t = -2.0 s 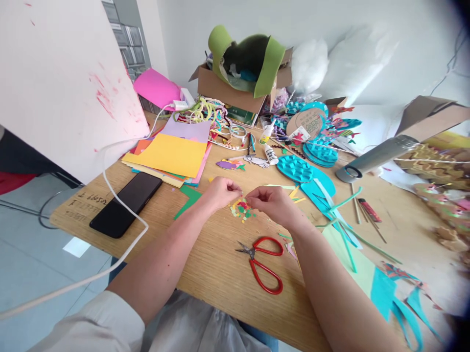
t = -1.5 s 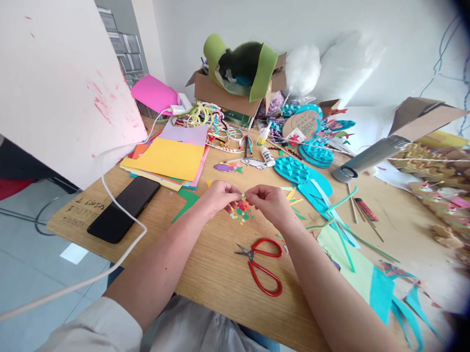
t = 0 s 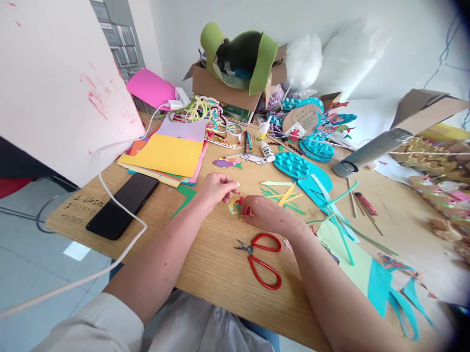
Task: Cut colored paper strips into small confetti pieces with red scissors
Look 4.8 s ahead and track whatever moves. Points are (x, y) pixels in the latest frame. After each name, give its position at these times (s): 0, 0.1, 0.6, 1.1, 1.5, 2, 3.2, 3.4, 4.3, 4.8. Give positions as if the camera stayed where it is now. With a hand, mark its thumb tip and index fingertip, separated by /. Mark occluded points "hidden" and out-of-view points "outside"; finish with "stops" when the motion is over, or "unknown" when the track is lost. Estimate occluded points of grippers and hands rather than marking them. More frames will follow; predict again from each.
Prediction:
small pale green paper pieces: (238, 186) (238, 186) (239, 187) (245, 190) (247, 189) (245, 190) (246, 187) (246, 187) (248, 182) (250, 181)
left hand: (238, 184)/(237, 188) (238, 185)/(237, 188) (239, 186)/(238, 188) (244, 191)/(244, 193) (252, 192)/(247, 194) (247, 190)/(244, 193) (249, 189)/(244, 193) (250, 190)/(245, 194) (252, 181)/(248, 183) (253, 184)/(250, 184)
right hand: (248, 215)/(242, 217) (249, 215)/(242, 216) (248, 213)/(245, 214) (247, 192)/(247, 195) (248, 192)/(248, 195) (246, 191)/(243, 183) (246, 190)/(239, 183) (249, 189)/(241, 184) (248, 185)/(247, 188) (251, 186)/(250, 190)

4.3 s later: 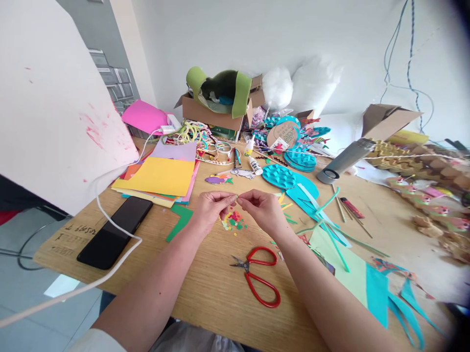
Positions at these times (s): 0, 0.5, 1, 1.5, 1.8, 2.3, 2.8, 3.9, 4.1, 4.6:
red-handled scissors: (256, 274) (256, 274) (256, 274) (256, 274) (256, 274) (256, 274) (256, 274) (256, 274) (256, 274) (303, 253)
small pale green paper pieces: (236, 198) (239, 197) (235, 202) (231, 200) (231, 200) (232, 200) (235, 199) (238, 212) (238, 208) (258, 210)
left hand: (239, 197)/(238, 198) (241, 199)/(239, 199) (234, 194)/(233, 204) (233, 199)/(228, 204) (235, 200)/(230, 205) (235, 201)/(231, 205) (236, 199)/(234, 202) (239, 213)/(235, 215) (241, 208)/(235, 212) (263, 210)/(254, 213)
right hand: (237, 200)/(236, 203) (240, 201)/(239, 205) (240, 206)/(237, 205) (236, 205)/(233, 199) (235, 205)/(232, 200) (236, 204)/(232, 202) (236, 200)/(237, 203) (245, 224)/(245, 219) (258, 265)/(258, 257) (299, 246)/(295, 247)

